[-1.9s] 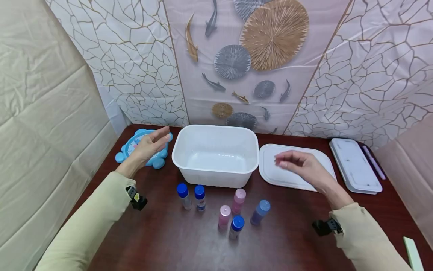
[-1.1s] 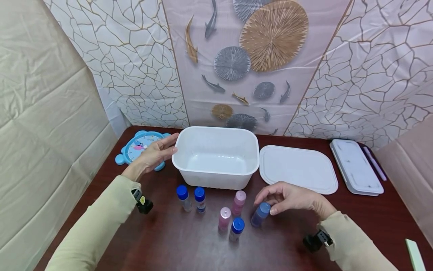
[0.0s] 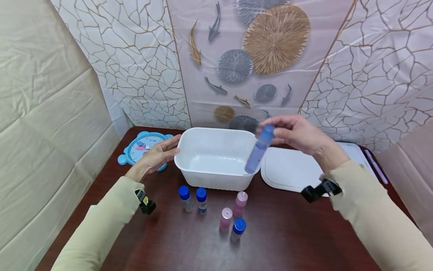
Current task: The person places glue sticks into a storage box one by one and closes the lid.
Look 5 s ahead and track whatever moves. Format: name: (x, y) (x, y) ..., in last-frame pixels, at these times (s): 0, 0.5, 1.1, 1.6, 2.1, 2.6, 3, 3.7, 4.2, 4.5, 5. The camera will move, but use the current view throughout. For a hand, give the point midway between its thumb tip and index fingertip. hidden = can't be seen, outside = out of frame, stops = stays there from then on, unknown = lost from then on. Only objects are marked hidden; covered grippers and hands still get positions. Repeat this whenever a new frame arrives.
light blue glue stick: (260, 149) (217, 137) (204, 147) (198, 154) stops
right hand: (268, 130) (224, 120) (207, 136) (201, 142) (199, 142) (201, 140) (209, 132) (243, 172) (246, 194) (246, 197) (249, 187)

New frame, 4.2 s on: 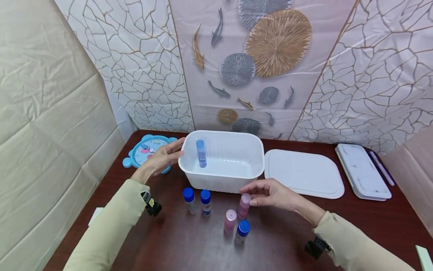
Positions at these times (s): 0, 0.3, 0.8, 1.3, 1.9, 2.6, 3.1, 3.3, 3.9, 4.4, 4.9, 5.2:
pink glue stick: (244, 205) (244, 206) (247, 199) (231, 151) (203, 161) (197, 163) stops
clear glue stick with dark blue cap: (242, 231) (242, 231) (242, 231) (242, 231) (242, 231) (242, 231) (242, 231) (242, 231) (242, 231) (242, 231) (243, 231) (251, 223)
right hand: (249, 196) (249, 199) (252, 188) (241, 138) (207, 152) (199, 160) (206, 152) (220, 155) (249, 215) (249, 224) (250, 223) (257, 210)

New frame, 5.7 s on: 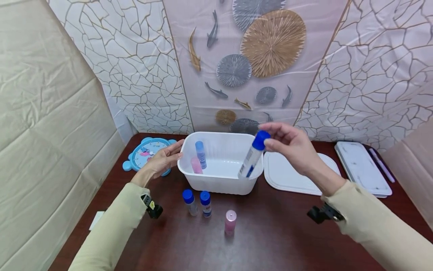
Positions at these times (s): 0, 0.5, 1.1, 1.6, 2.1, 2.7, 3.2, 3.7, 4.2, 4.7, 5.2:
clear glue stick with dark blue cap: (253, 154) (225, 148) (218, 155) stops
pink glue stick: (230, 222) (230, 222) (230, 222) (230, 222) (230, 222) (230, 222) (230, 222) (230, 222) (230, 223) (232, 210) (227, 156)
right hand: (264, 137) (231, 136) (222, 144) (220, 144) (223, 142) (229, 175) (233, 208) (233, 214) (232, 214) (234, 194) (239, 139)

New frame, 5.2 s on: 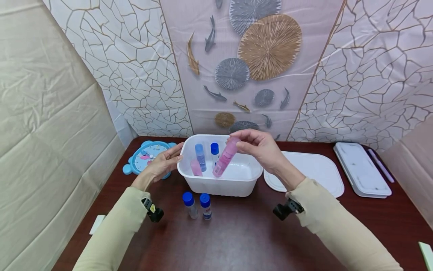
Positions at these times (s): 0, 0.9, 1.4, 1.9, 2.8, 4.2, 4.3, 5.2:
pink glue stick: (225, 157) (212, 167) stops
clear glue stick with dark blue cap: (206, 206) (206, 206) (206, 206) (206, 206) (206, 206) (216, 200) (221, 188) (232, 156)
right hand: (237, 141) (214, 160) (214, 160) (216, 157) (211, 192) (221, 183) (229, 169) (236, 144)

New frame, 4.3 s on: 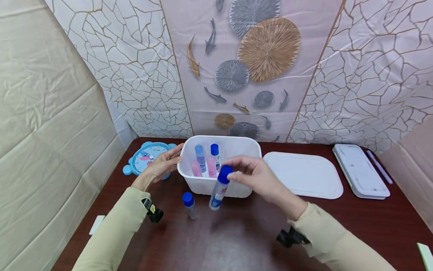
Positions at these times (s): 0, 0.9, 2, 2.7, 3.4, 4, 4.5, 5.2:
clear glue stick with dark blue cap: (221, 187) (232, 156) (232, 159) (236, 155) stops
clear glue stick with dark blue cap: (190, 205) (190, 205) (190, 205) (190, 205) (190, 205) (190, 205) (191, 206) (201, 185)
right hand: (228, 169) (235, 145) (234, 148) (235, 140) (195, 191) (191, 195) (192, 196) (208, 169)

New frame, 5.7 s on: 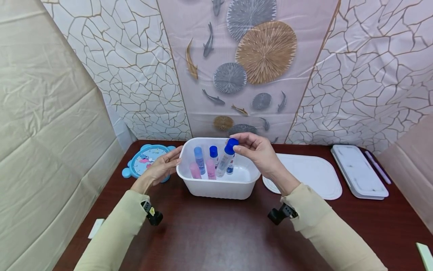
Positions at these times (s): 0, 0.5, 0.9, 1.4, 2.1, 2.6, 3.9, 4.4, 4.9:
clear glue stick with dark blue cap: (227, 157) (227, 166) (226, 170) stops
right hand: (236, 143) (231, 157) (229, 164) (230, 167) (231, 166) (251, 146) (345, 194) (342, 193) (344, 196)

